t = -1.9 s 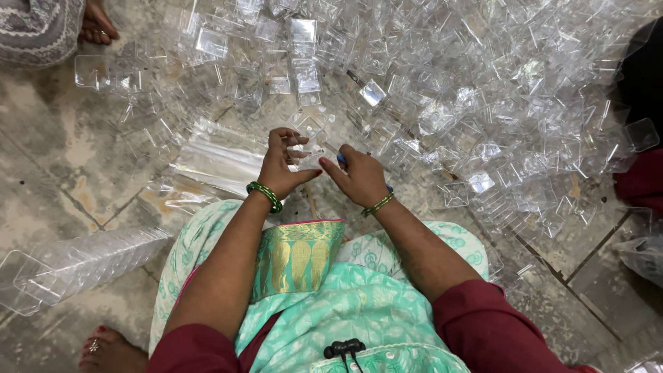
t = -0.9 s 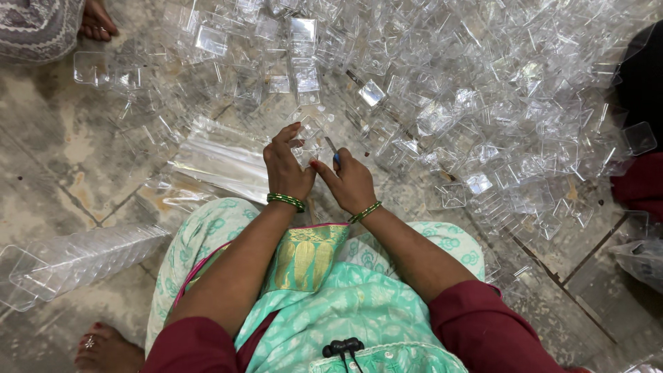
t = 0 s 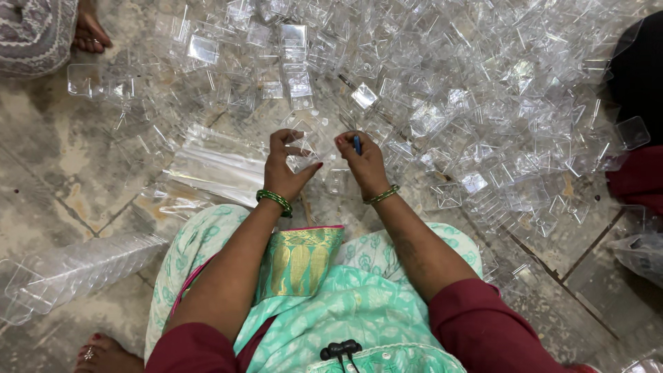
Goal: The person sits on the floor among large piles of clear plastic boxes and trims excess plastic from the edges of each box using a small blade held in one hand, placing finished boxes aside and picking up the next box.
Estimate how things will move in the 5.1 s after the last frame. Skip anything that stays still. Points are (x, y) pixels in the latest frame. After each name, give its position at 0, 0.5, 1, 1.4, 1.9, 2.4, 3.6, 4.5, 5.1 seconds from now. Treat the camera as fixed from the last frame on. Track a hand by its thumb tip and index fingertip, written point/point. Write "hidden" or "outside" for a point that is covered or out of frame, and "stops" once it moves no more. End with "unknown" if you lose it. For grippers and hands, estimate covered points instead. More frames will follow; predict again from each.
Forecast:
blue-handled blade: (356, 142) (362, 147) (349, 151) (349, 147) (343, 156) (346, 154) (346, 152) (345, 158) (365, 137)
clear plastic box: (314, 148) (325, 166) (314, 155) (313, 157) (305, 154) (303, 145) (311, 163) (324, 170) (300, 125)
left hand: (321, 165)/(293, 131) (331, 186)/(317, 146) (315, 171)/(299, 131) (322, 183)/(301, 135) (319, 179)/(297, 138) (302, 151)/(289, 129) (320, 171)/(308, 160) (308, 180)/(309, 147) (299, 139)/(298, 95)
right hand: (337, 139)/(337, 140) (336, 145)/(341, 146) (328, 151)/(333, 157) (331, 151)/(335, 154) (322, 161)/(323, 159) (327, 166)/(330, 162) (323, 158)/(327, 158) (329, 169)/(327, 162) (350, 135)/(346, 134)

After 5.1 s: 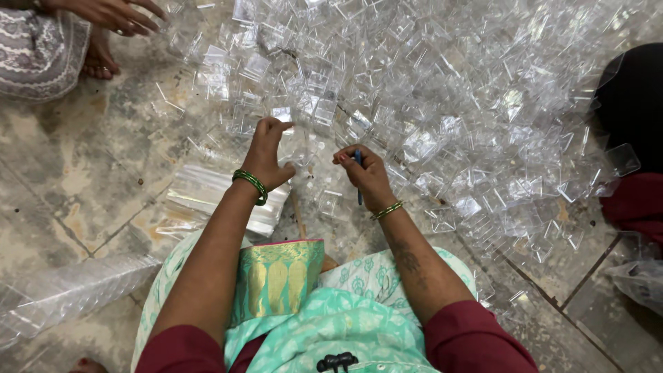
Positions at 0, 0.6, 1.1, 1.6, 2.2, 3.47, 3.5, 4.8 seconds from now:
blue-handled blade: (358, 161) (358, 161) (360, 159) (353, 163) (354, 162) (363, 170) (360, 171) (344, 179)
clear plastic box: hidden hidden hidden hidden hidden (321, 187) (319, 189) (296, 197)
left hand: (293, 162)/(292, 120) (308, 174)/(311, 132) (297, 161)/(262, 93) outside outside (321, 215)/(302, 180) (319, 216)/(297, 182) (280, 172)/(298, 182)
right hand: (343, 158)/(340, 157) (342, 157)/(340, 158) (345, 157)/(342, 157) (339, 159)/(335, 160) (341, 159)/(337, 160) (335, 182)/(346, 171) (335, 183)/(347, 171) (327, 186)/(326, 185)

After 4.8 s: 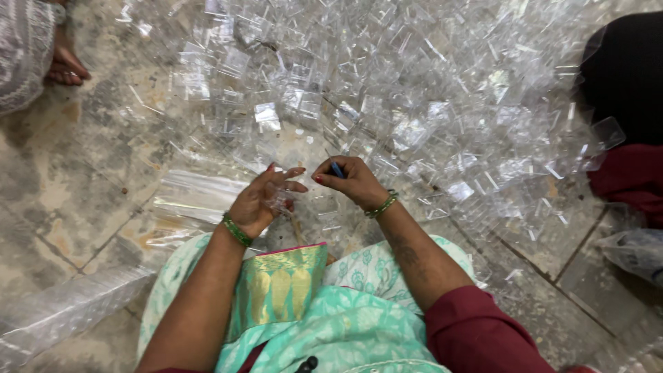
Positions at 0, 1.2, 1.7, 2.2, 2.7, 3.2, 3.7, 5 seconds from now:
blue-handled blade: (337, 169) (327, 180) (330, 169) (328, 170) (327, 177) (327, 167) (321, 179) (337, 171)
clear plastic box: (288, 192) (289, 176) (293, 172) (297, 181) (289, 174) (295, 167) (294, 167) (295, 179)
left hand: (269, 167)/(289, 176) (296, 198)/(287, 155) (309, 190)/(282, 153) (316, 201)/(285, 164) (306, 187)/(275, 152) (304, 177)/(278, 152) (300, 173)/(279, 152) (312, 193)/(293, 157)
right hand: (320, 178)/(318, 176) (310, 193)/(335, 193) (312, 187)/(338, 182) (309, 197)/(337, 183) (309, 181)/(332, 185) (304, 183)/(333, 183) (304, 179)/(322, 190) (317, 179)/(318, 176)

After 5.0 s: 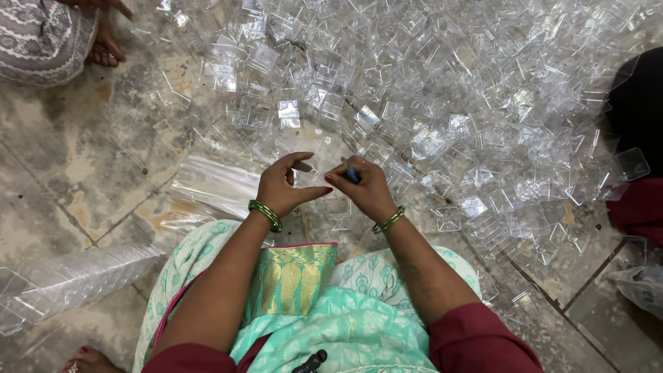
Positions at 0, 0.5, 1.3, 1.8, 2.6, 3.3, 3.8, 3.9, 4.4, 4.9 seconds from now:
blue-handled blade: (351, 173) (384, 155) (373, 156) (371, 157) (364, 161) (360, 159) (344, 179) (353, 173) (351, 173) (356, 166)
clear plastic box: (309, 176) (288, 166) (247, 144) (261, 141) (273, 150) stops
clear plastic box: (339, 213) (339, 213) (339, 213) (339, 213) (339, 213) (335, 204) (315, 208) (312, 200) stops
left hand: (325, 192)/(309, 155) (283, 151)/(285, 138) (273, 141)/(234, 115) (284, 147)/(249, 117) (292, 159)/(224, 118) (345, 197)/(330, 175) (327, 216)/(302, 183) (332, 222)/(304, 173) (329, 222)/(328, 186) (328, 223)/(316, 177)
right hand: (330, 179)/(331, 176) (364, 151)/(364, 154) (357, 156)/(357, 155) (355, 155)/(356, 156) (342, 162)/(346, 161) (341, 162)/(346, 160) (325, 192)/(323, 187) (332, 182)/(330, 178) (331, 182)/(328, 177) (335, 171)/(337, 168)

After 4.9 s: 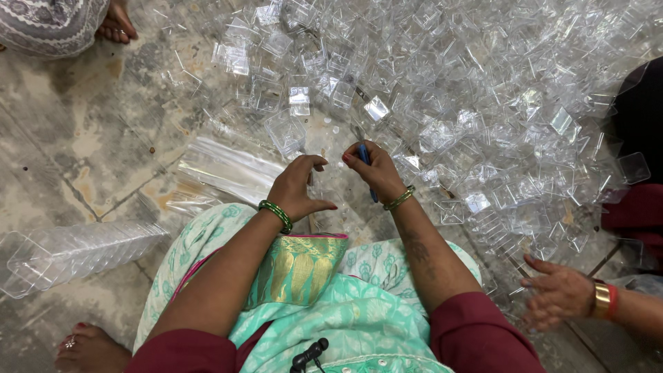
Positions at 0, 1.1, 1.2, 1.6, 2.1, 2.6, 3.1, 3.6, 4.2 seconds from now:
blue-handled blade: (364, 154) (347, 162) (346, 163) (340, 179) (354, 161) (342, 170) (326, 175) (326, 170) (329, 168)
clear plastic box: (322, 181) (320, 174) (322, 174) (318, 174) (327, 178) (315, 181) (302, 191) stops
left hand: (333, 209)/(324, 163) (332, 198)/(315, 156) (333, 199)/(317, 156) (332, 195)/(316, 156) (329, 199)/(324, 159) (324, 207)/(311, 167) (312, 216)/(294, 179) (309, 215)/(293, 178) (296, 182)/(293, 177)
right hand: (343, 158)/(345, 156) (328, 188)/(353, 173) (327, 190)/(352, 173) (320, 187)/(344, 185) (337, 161)/(337, 166) (326, 178)/(330, 182) (313, 188)/(320, 192) (311, 185)/(310, 180) (318, 179)/(315, 177)

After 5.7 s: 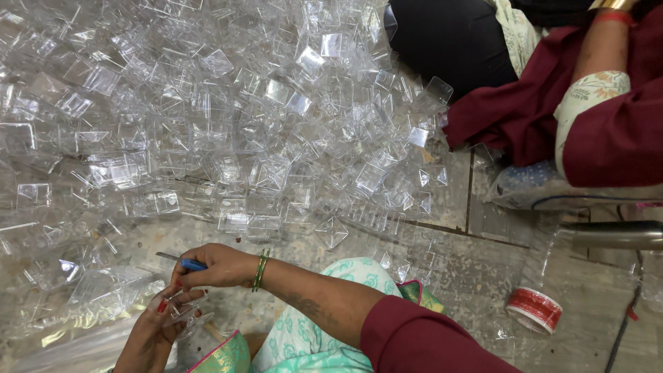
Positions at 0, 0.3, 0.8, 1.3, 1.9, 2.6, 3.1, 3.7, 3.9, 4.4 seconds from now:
left hand: (159, 303)/(182, 285) (159, 305)/(181, 285) (157, 306)/(179, 286) (161, 305)/(178, 287) (160, 305)/(181, 283) (170, 295)/(184, 278) (167, 297)/(181, 279) (168, 301)/(180, 282) stops

